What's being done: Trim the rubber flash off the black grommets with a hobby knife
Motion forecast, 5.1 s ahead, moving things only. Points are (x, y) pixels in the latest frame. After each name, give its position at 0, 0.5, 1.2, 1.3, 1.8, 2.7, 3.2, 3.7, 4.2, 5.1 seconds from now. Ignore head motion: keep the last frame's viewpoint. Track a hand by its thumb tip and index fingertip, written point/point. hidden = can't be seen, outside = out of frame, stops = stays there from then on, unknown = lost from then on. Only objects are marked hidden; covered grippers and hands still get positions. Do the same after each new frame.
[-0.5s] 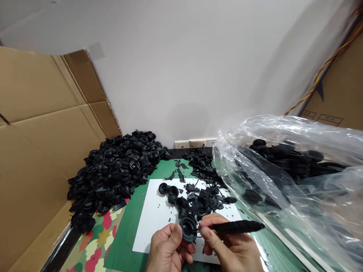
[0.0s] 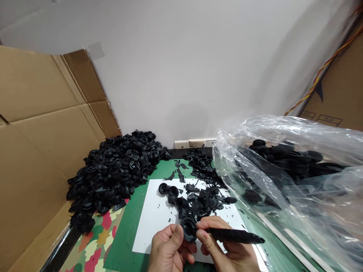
black-handled hobby knife: (230, 236) (240, 225) (230, 241) (230, 243) (240, 242) (233, 241) (234, 242) (236, 245) (233, 247) (251, 238)
left hand: (182, 222)/(185, 235) (184, 224)/(190, 237) (184, 227)/(187, 239) (185, 228)/(187, 241) (183, 223)/(189, 232) (184, 226)/(190, 239) (185, 226)/(190, 242) (186, 227)/(190, 241) (185, 225)/(190, 240) (181, 225)/(184, 235)
right hand: (199, 231)/(199, 229) (209, 222)/(209, 228) (201, 237)/(197, 237) (202, 236)/(198, 238) (207, 237)/(204, 236) (203, 235)/(200, 233) (204, 238)/(201, 235) (204, 238)/(201, 235) (203, 238)/(200, 239) (217, 229)/(215, 225)

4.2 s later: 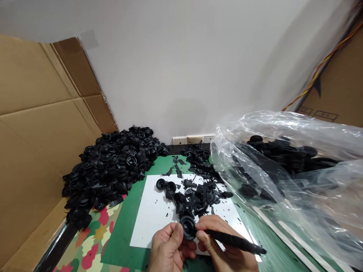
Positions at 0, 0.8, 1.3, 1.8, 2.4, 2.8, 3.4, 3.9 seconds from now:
black-handled hobby knife: (230, 240) (248, 231) hidden hidden (196, 261) (188, 263) (213, 250) (202, 260)
black rubber grommet: (188, 227) (184, 226) (179, 222) (178, 224) (183, 228) (183, 230) (180, 225) (182, 224)
left hand: (183, 220)/(187, 234) (178, 221)/(181, 230) (171, 216)/(180, 227) (171, 217)/(179, 228) (176, 223)/(180, 237) (183, 228)/(185, 236) (174, 217)/(179, 234) (175, 217)/(178, 234)
right hand: (200, 232)/(197, 234) (214, 223)/(212, 219) unknown

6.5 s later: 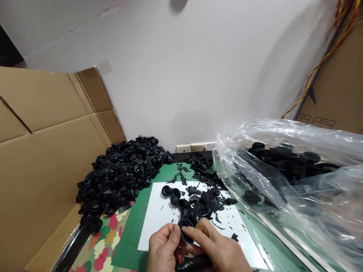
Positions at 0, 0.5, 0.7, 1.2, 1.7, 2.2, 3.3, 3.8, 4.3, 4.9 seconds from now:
black-handled hobby knife: (196, 262) (194, 265) (193, 266) (203, 256) (213, 247) (214, 227) (213, 225) (210, 223) (207, 228) (207, 228)
black rubber grommet: (186, 230) (189, 233) (188, 232) (184, 228) (187, 230) (190, 230) (187, 230) (185, 230) (183, 237) (181, 231)
left hand: (178, 223)/(182, 239) (181, 228)/(186, 241) (180, 226)/(185, 242) (178, 220)/(183, 237) (184, 227)/(183, 232) (193, 240)/(187, 224) (191, 237)/(184, 222) (184, 233)/(184, 222) (185, 234)/(185, 228) (179, 232)/(180, 224)

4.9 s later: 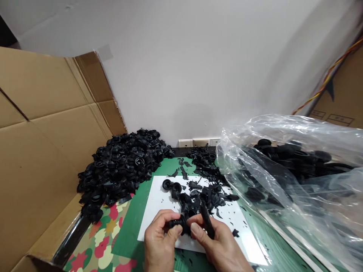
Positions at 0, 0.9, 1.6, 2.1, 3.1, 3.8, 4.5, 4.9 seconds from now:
black-handled hobby knife: (208, 222) (206, 220) (205, 219) (202, 228) (214, 218) (211, 223) (240, 222) (238, 225)
left hand: (179, 225)/(179, 218) (184, 230)/(178, 214) (184, 227)/(175, 212) (174, 207)/(183, 222) (190, 223)/(185, 216) (183, 224)/(181, 217) (183, 227)/(183, 225) (187, 230)/(187, 225)
right hand: (187, 220)/(187, 227) (189, 219)/(191, 232) (189, 217)/(190, 228) (187, 225)/(186, 230) (193, 217)/(195, 229) (193, 218)/(190, 222) (220, 214)/(219, 228) (206, 225)/(209, 221)

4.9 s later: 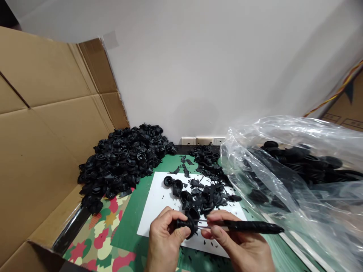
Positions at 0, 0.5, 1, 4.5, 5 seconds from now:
black-handled hobby knife: (243, 226) (237, 229) (260, 231) hidden hidden
black rubber grommet: (185, 226) (187, 228) (205, 255) hidden hidden
clear plastic bag of grommets: (304, 178) (304, 178) (304, 178) outside (311, 177)
left hand: (188, 227)/(189, 222) (191, 230)/(191, 222) (202, 251)/(202, 242) (279, 198)/(286, 194) (195, 189)/(204, 184)
right hand: (209, 224)/(212, 220) (205, 224)/(206, 222) (230, 217)/(222, 218) unknown

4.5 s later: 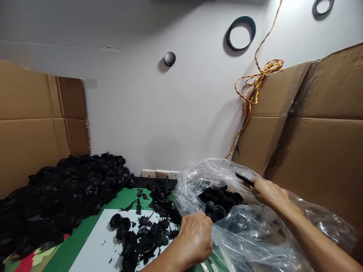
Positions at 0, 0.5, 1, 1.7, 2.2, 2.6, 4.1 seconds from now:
black-handled hobby knife: hidden hidden (160, 250) (131, 256) (142, 229) (139, 216) hidden
clear plastic bag of grommets: (250, 215) (217, 215) stops
black rubber grommet: hidden hidden (127, 249) (126, 249) (128, 232) (124, 232) (119, 240)
left hand: (205, 236)/(211, 232) (138, 231)/(148, 224) (128, 269)/(132, 266) (129, 254)/(126, 265) unknown

